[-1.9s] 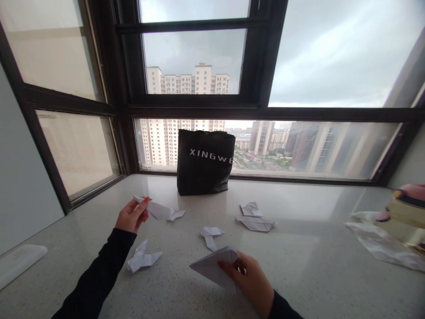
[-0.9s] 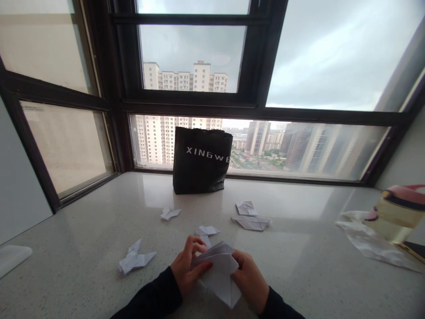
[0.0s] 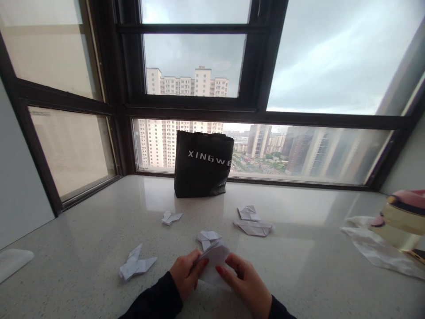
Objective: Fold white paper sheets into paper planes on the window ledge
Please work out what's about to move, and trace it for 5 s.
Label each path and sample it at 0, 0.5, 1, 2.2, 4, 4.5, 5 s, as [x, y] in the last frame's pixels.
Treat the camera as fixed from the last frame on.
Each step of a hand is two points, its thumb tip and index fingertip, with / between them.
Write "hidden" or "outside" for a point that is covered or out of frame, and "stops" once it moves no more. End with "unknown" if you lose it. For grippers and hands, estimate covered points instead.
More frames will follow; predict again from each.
large white paper plane: [214, 266] [216, 268] [218, 274] [263, 248] [268, 251] stops
white winged folded paper: [136, 264] [136, 264] [136, 264] [136, 264] hidden [187, 249] [205, 262]
left hand: [209, 262]/[204, 274] [207, 261]/[205, 273] [208, 265]/[207, 278] [209, 272]/[213, 257] unknown
right hand: [218, 269]/[214, 268] [219, 267]/[223, 278] [218, 267]/[216, 271] [267, 242]/[279, 255] [244, 249]/[249, 258] [207, 283]/[214, 284] [210, 271]/[214, 278]

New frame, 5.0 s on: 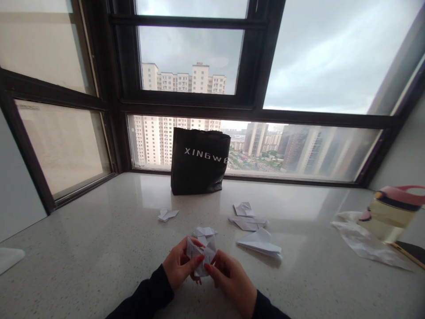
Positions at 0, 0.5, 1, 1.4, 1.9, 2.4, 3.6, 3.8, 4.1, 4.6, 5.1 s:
white winged folded paper: [201, 257] [200, 262] [199, 265] [199, 264] [207, 250] [208, 247] [209, 247] [209, 247] [209, 248] [210, 252] [205, 262]
small white folded paper: [167, 214] [171, 214] [169, 232] [170, 231] [184, 235] [195, 242] hidden hidden hidden hidden hidden
left hand: [204, 258]/[200, 249] [172, 228]/[171, 216] [174, 248]/[173, 235] [169, 235]/[162, 224] [192, 240]/[192, 237] [202, 276]/[202, 238] [204, 264]/[207, 243] [204, 264]/[205, 244] [204, 270]/[202, 248] [206, 262]/[207, 252] [205, 262]/[202, 250]
right hand: [205, 266]/[209, 272] [203, 272]/[207, 274] [204, 275]/[206, 275] [204, 275]/[207, 276] [209, 262]/[210, 267] [212, 257]/[213, 264] [215, 253]/[217, 263] [213, 254]/[216, 264] [212, 256]/[216, 267] [211, 259]/[213, 255] [211, 269]/[211, 271]

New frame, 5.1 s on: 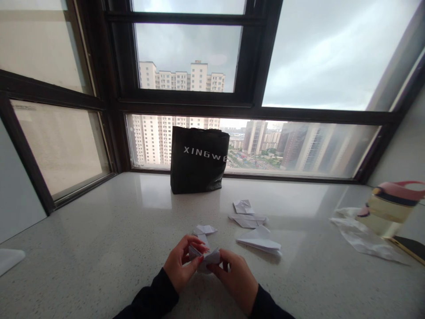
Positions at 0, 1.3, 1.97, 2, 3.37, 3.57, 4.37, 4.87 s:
white winged folded paper: [205, 260] [187, 231] [189, 234] [189, 234] [206, 255] [205, 253] [203, 255] [206, 257]
white T-shaped folded paper: [205, 232] [206, 234] [209, 258] [209, 259] hidden hidden hidden hidden
left hand: [205, 260]/[202, 248] [193, 241]/[187, 233] [195, 244]/[189, 235] [195, 244]/[189, 235] [203, 267]/[203, 260] [203, 263]/[196, 244] [198, 265]/[198, 256] [202, 268]/[201, 263]
right hand: [211, 266]/[211, 269] [204, 271]/[203, 244] [204, 276]/[210, 248] [205, 277]/[209, 250] [224, 257]/[216, 236] [223, 253]/[215, 236] [218, 252]/[213, 233] [211, 262]/[209, 262]

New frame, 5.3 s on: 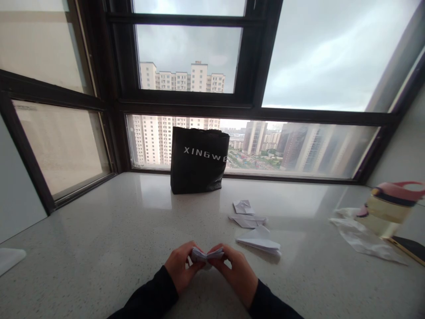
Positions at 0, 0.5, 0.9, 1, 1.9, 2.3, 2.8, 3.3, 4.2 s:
white winged folded paper: [207, 256] [206, 257] [259, 283] [266, 278] [264, 271] [266, 266] stops
left hand: [203, 265]/[202, 262] [204, 267]/[202, 261] [204, 251]/[205, 249] [205, 252]/[205, 249] [204, 253]/[207, 253] [201, 256]/[207, 243] [206, 272]/[212, 256] stops
right hand: [211, 261]/[209, 262] [211, 264]/[211, 265] [266, 287]/[262, 283] [274, 285]/[270, 282] [262, 260]/[261, 254] [194, 278]/[186, 255] [192, 269]/[185, 257] stops

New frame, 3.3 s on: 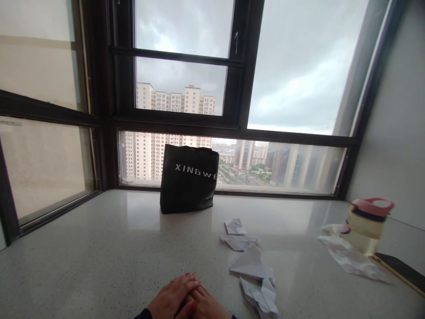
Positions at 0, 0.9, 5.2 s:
squarish white folded paper: [235, 227] [235, 227] [224, 229]
right hand: [178, 310]/[172, 290] [179, 310]/[171, 290] [219, 244]/[215, 238]

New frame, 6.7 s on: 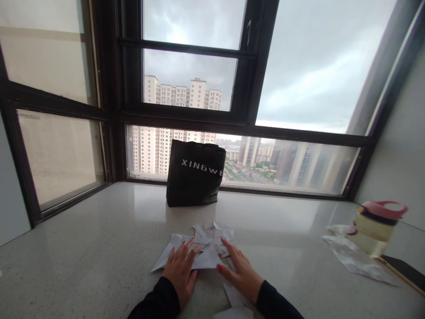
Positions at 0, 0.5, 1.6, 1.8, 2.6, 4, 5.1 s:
large white paper plane: [193, 256] [195, 252] [210, 262] [202, 257] [204, 255] [201, 234] [195, 259]
white winged folded paper: [235, 304] [235, 304] [225, 294] [217, 257] hidden hidden hidden
left hand: [192, 274]/[199, 250] [187, 267]/[198, 256] [190, 266]/[191, 243] [186, 267]/[195, 243] [202, 273]/[198, 240] [178, 237]/[182, 226] [180, 261]/[185, 237]
right hand: [219, 270]/[220, 242] [217, 259]/[208, 256] [236, 316]/[222, 249] [220, 270]/[222, 238] [221, 246]/[224, 232] [224, 251]/[214, 228] [206, 257]/[207, 236]

